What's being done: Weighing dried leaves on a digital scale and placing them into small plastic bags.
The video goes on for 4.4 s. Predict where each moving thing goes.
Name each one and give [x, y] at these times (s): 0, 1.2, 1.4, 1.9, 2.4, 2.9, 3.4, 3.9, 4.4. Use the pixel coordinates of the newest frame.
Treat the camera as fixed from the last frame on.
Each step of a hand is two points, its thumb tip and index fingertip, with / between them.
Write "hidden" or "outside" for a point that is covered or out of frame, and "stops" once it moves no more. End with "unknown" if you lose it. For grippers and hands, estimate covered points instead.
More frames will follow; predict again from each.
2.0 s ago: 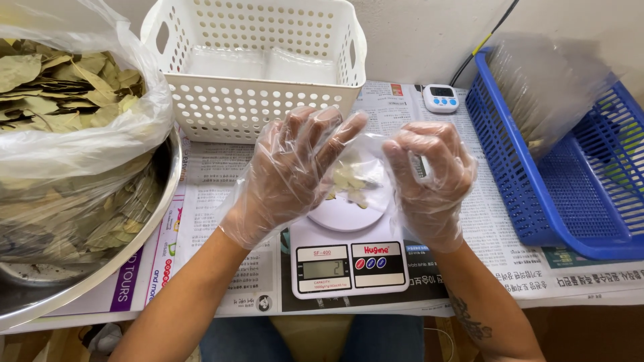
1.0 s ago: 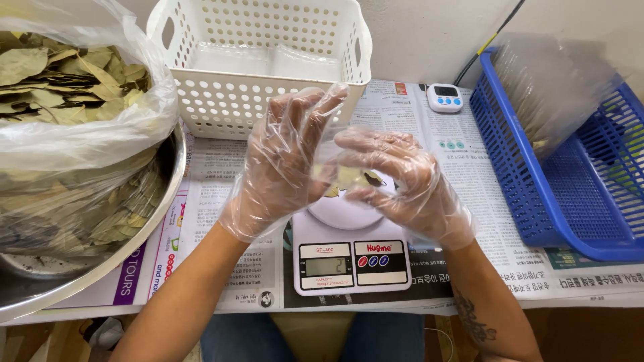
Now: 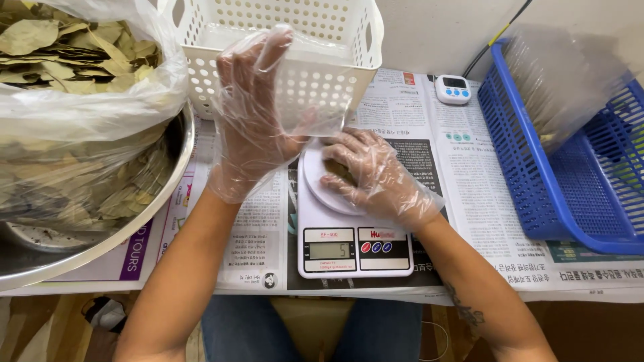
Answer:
small clear plastic bag: [315, 101] [337, 111] [349, 116] [359, 145] [340, 115] [339, 116] [343, 118] [349, 115] [349, 120]
portion of dried bay leaves: [340, 169] [356, 174] [366, 176] [360, 176] [356, 175] [354, 176] [359, 184] [358, 204] [379, 179]
left hand: [331, 121]/[276, 39] [334, 127]/[324, 56] [350, 132]/[341, 65] [355, 151]/[366, 95] [339, 119]/[326, 65] [333, 125]/[331, 68] [335, 125]/[321, 86] [341, 134]/[341, 75] [343, 133]/[345, 79]
right hand: [321, 179]/[322, 160] [368, 181]/[349, 154] [403, 176]/[396, 148] [375, 182]/[383, 166] [346, 217]/[346, 157] [345, 201]/[340, 188] [354, 205]/[335, 176] [372, 221]/[346, 212] [386, 188]/[378, 177]

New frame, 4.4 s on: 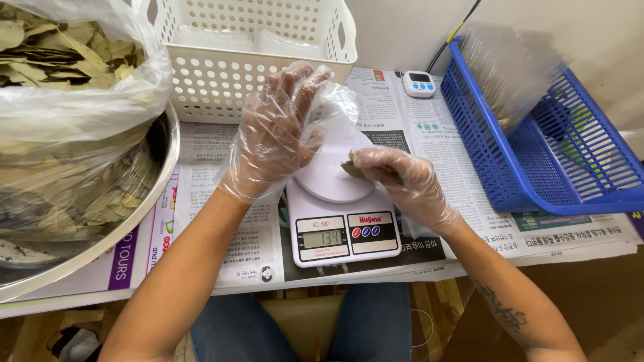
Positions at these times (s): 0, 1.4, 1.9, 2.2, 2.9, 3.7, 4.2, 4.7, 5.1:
small clear plastic bag: [328, 113] [322, 121] [334, 120] [332, 113] [336, 115] [330, 121] [341, 134] [352, 141] [352, 139]
portion of dried bay leaves: [362, 165] [357, 127] [345, 120] [341, 118] [332, 130] [321, 136] [332, 147] [342, 152] [342, 149]
small bay leaf fragment: hidden hidden [356, 217] [356, 217] [356, 217] [356, 217] [373, 226] [390, 234] [400, 235]
left hand: [323, 126]/[322, 74] [322, 155]/[336, 86] [337, 143]/[328, 84] [334, 143]/[321, 82] [339, 152]/[319, 85] [330, 153]/[312, 95] [338, 165]/[330, 104] [342, 168]/[356, 104] [344, 165]/[354, 96]
right hand: [368, 175]/[361, 164] [343, 126]/[351, 100] [352, 110]/[346, 101] [332, 114]/[334, 91] [346, 121]/[338, 102] [373, 200]/[365, 188] [383, 253]/[364, 241] [389, 257]/[383, 253] [402, 256]/[398, 253]

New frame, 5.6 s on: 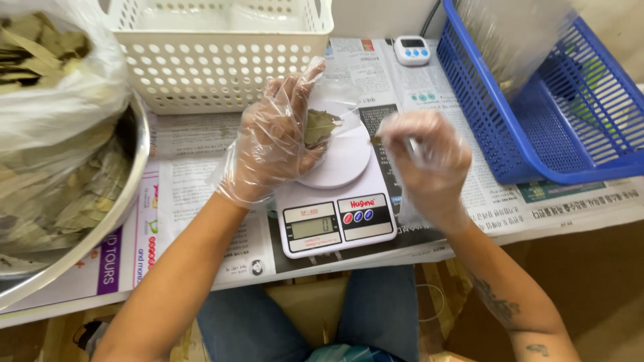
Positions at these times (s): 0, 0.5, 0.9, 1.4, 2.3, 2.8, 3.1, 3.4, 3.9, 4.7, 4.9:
small clear plastic bag: [328, 113] [302, 93] [303, 90] [321, 77] [288, 76] [293, 76] [301, 76] [302, 79] [286, 76] [288, 66] [288, 73]
portion of dried bay leaves: [319, 127] [300, 112] [302, 105] [316, 85] [281, 84] [288, 82] [298, 80] [297, 85] [278, 83] [280, 77] [283, 84]
left hand: [328, 142]/[316, 66] [317, 119]/[274, 61] [328, 131]/[270, 42] [307, 114]/[304, 97] [312, 125]/[304, 98] [322, 130]/[315, 123] [317, 117]/[313, 101] [315, 119]/[309, 99] [310, 114]/[304, 93] [295, 98]/[296, 85] [300, 104]/[294, 90]
right hand: [380, 140]/[389, 133] [315, 89]/[312, 75] [319, 65]/[302, 59] [331, 66]/[326, 57] [308, 49]/[278, 51] [282, 68]/[317, 66] [298, 66]/[294, 45] [299, 79]/[302, 77] [307, 77]/[286, 68] [294, 57]/[294, 51] [302, 68]/[297, 56]

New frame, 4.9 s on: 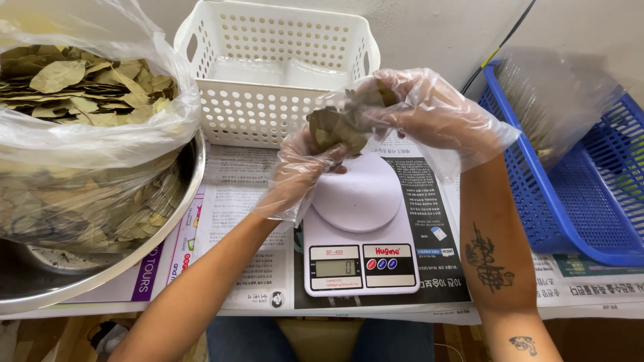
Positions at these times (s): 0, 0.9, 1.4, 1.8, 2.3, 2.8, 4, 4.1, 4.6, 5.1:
small clear plastic bag: [344, 121] [345, 115] [350, 116] [342, 109] [320, 106] [304, 114] [356, 130] [357, 131] [346, 128] [343, 122]
portion of dried bay leaves: [337, 129] [332, 125] [341, 131] [333, 122] [314, 110] hidden [347, 136] [349, 138] [341, 133] [339, 124]
small clump of dried bay leaves: [373, 97] [371, 92] [376, 85] [375, 83] [401, 44] [211, 34] hidden hidden hidden hidden
left hand: [350, 148]/[346, 134] [344, 141]/[345, 123] [346, 143]/[352, 131] [343, 139]/[345, 119] [324, 126]/[322, 107] [321, 134]/[324, 115] [366, 150]/[356, 136] [369, 153]/[359, 139] [377, 146]/[359, 141] [370, 144]/[357, 126]
right hand: [360, 119]/[355, 108] [378, 102]/[359, 85] [354, 105]/[364, 100] [388, 91]/[371, 78] [413, 51]/[405, 38] [222, 44]/[211, 10] [363, 127]/[363, 118] [359, 126]/[358, 119] [344, 128]/[345, 122] [346, 128]/[348, 118]

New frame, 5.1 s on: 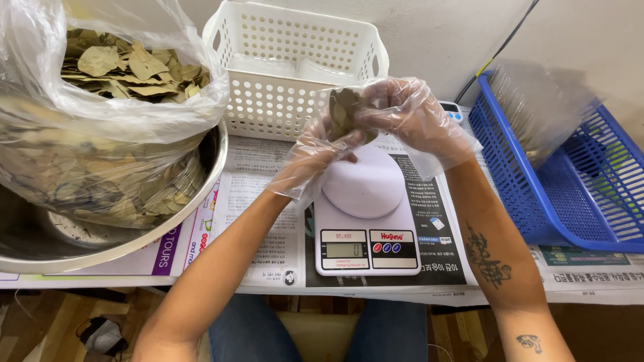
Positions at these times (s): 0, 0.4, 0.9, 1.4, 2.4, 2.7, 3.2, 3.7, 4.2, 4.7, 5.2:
small clear plastic bag: [352, 113] [355, 123] [355, 125] [356, 115] [374, 120] [361, 135] [363, 128] [363, 127] [368, 126] [374, 123] [361, 125]
portion of dried bay leaves: [348, 115] [350, 127] [350, 130] [351, 117] [365, 123] [353, 138] [353, 132] [353, 133] [365, 129] [369, 127] [356, 129]
left hand: [376, 132]/[363, 118] [386, 142]/[368, 137] [385, 139]/[365, 137] [366, 126]/[352, 108] [374, 137]/[362, 117] [383, 152]/[370, 137] [384, 143]/[371, 130] [381, 144]/[372, 114] [380, 138]/[370, 116] [367, 133]/[353, 107] [366, 132]/[349, 108]
right hand: [355, 118]/[356, 109] [353, 128]/[354, 123] [351, 124]/[359, 131] [368, 111]/[361, 109] [375, 117]/[377, 110] [371, 133]/[363, 138] [370, 135]/[354, 135] [369, 136]/[370, 119] [366, 132]/[372, 114] [377, 118]/[389, 114] [368, 130]/[359, 112]

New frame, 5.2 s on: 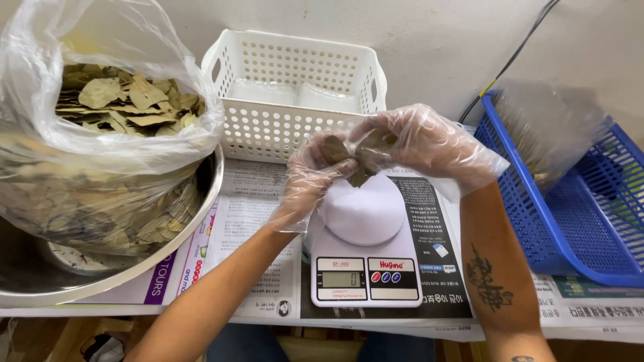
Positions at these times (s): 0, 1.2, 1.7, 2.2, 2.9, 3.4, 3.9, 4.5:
small clear plastic bag: [356, 154] [353, 146] [355, 145] [354, 146] [367, 148] [376, 158] [372, 166] [459, 205]
portion of dried bay leaves: [351, 158] [347, 149] [347, 150] [340, 150] [358, 150] [370, 166] [367, 170] [457, 200]
left hand: [362, 160]/[345, 135] [363, 155]/[352, 142] [355, 152]/[346, 143] [353, 147]/[345, 140] [346, 145]/[344, 135] [362, 168]/[351, 154] [366, 158]/[361, 150] [464, 180]/[451, 166]
right hand: [362, 161]/[353, 142] [353, 128]/[345, 118] [353, 125]/[349, 114] [362, 121]/[358, 115] [383, 143]/[382, 138] [393, 147]/[402, 112] [388, 170]/[394, 166] [486, 244]/[477, 231]

